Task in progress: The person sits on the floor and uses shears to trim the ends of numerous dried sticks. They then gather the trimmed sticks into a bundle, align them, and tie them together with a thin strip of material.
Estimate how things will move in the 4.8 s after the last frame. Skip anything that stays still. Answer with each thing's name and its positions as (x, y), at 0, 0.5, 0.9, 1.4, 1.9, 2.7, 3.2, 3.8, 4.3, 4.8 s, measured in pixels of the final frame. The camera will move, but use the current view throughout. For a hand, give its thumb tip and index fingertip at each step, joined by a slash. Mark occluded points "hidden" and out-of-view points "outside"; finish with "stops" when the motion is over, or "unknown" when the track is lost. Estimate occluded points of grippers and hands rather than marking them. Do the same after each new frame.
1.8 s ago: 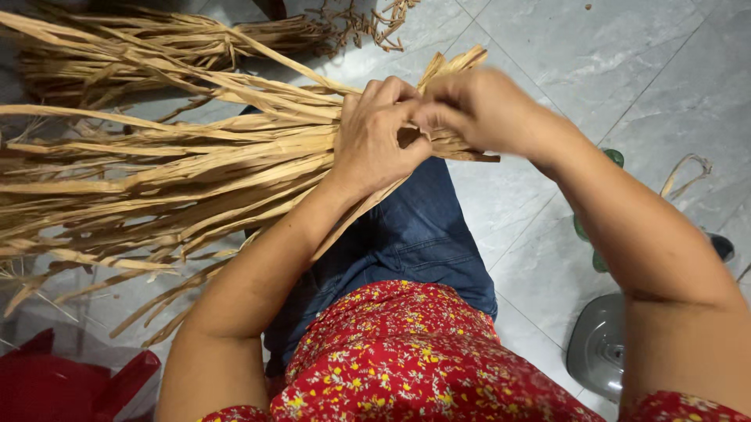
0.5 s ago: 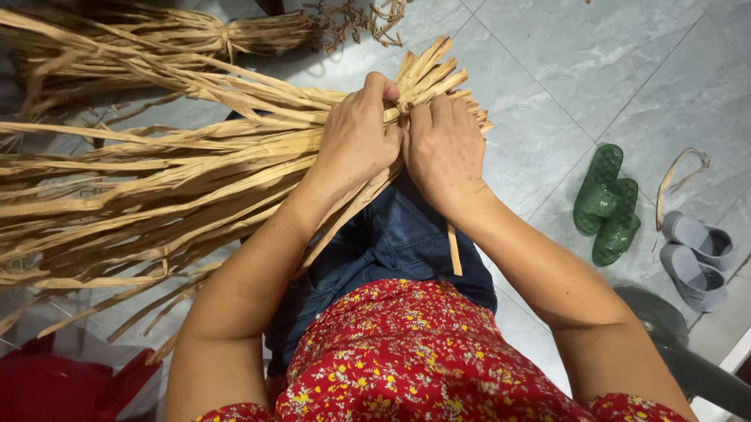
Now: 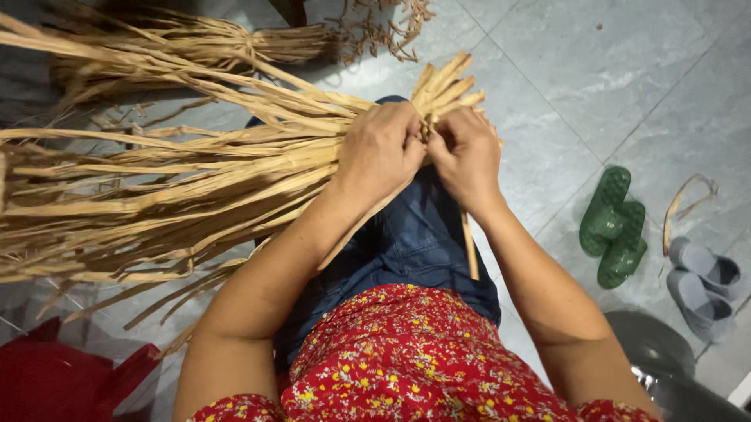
tied bundle of pale dried stalks: (270, 158) (258, 164) (268, 171) (269, 169) (266, 187) (278, 218) (278, 224) (278, 230) (273, 223) (276, 216)
left hand: (417, 135)/(409, 130) (425, 150)/(409, 134) (414, 147)/(404, 131) (416, 167)/(399, 110) (380, 220)/(377, 122) (378, 245)/(375, 137) (372, 231)/(376, 144) (374, 228)/(376, 147) (374, 243)/(369, 160) (356, 224)/(346, 146)
right hand: (433, 136)/(439, 135) (436, 167)/(436, 143) (432, 152)/(432, 136) (436, 200)/(433, 107) (428, 165)/(408, 113) (413, 160)/(410, 125) (414, 154)/(415, 123) (416, 154)/(416, 121) (417, 150)/(419, 117) (434, 165)/(413, 105)

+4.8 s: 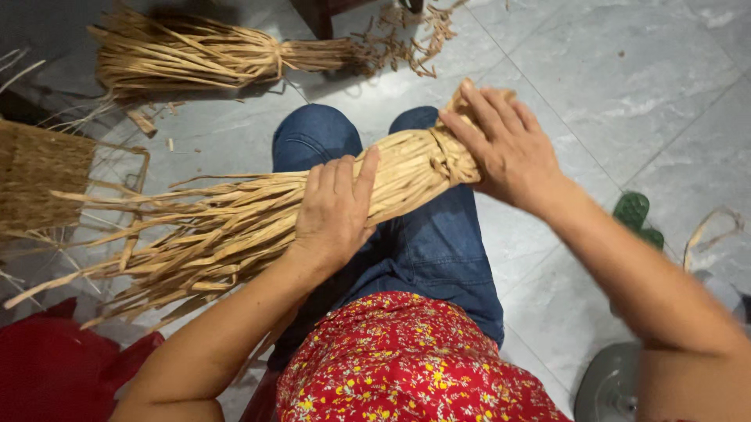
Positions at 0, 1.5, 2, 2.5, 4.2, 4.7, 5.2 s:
tied bundle of pale dried stalks: (293, 205) (333, 181) (328, 177) (333, 175) hidden hidden outside
left hand: (371, 223)/(371, 144) (340, 223)/(343, 148) (290, 214)/(281, 154) (287, 212)/(284, 159) unknown
right hand: (457, 173)/(444, 110) (471, 185)/(462, 120) (460, 173)/(470, 129) (473, 164)/(482, 123) (509, 42)/(512, 29) (503, 53)/(507, 38) (499, 59)/(500, 46)

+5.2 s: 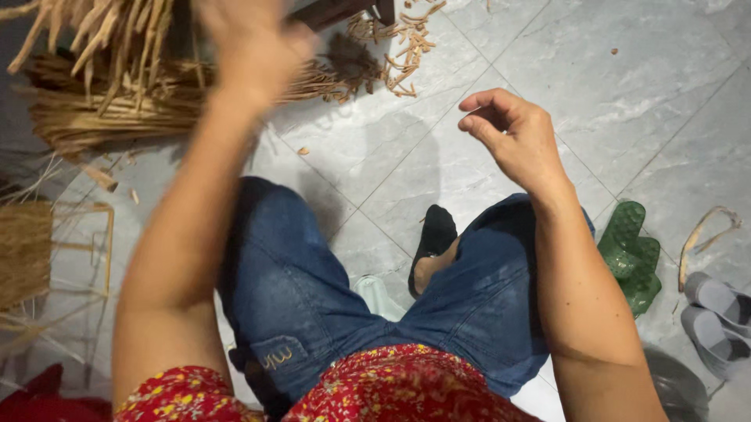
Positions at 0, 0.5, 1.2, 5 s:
right hand: (469, 122)/(468, 109) (471, 129)/(472, 118) (479, 129)/(481, 117) (549, 100)/(542, 100)

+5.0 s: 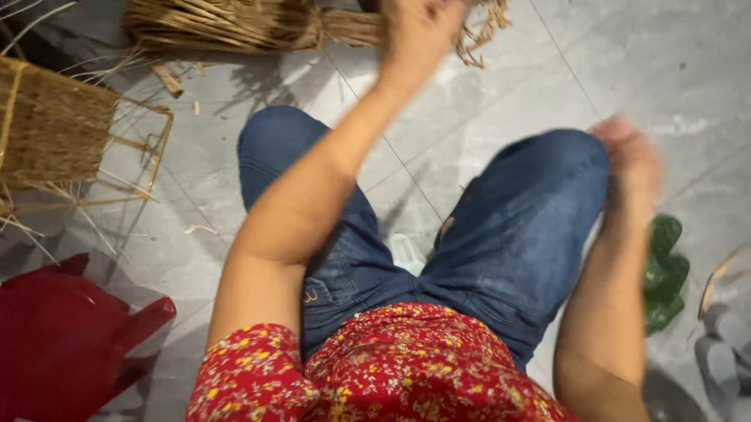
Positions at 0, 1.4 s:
right hand: (609, 127)/(600, 126) (577, 69)/(592, 54)

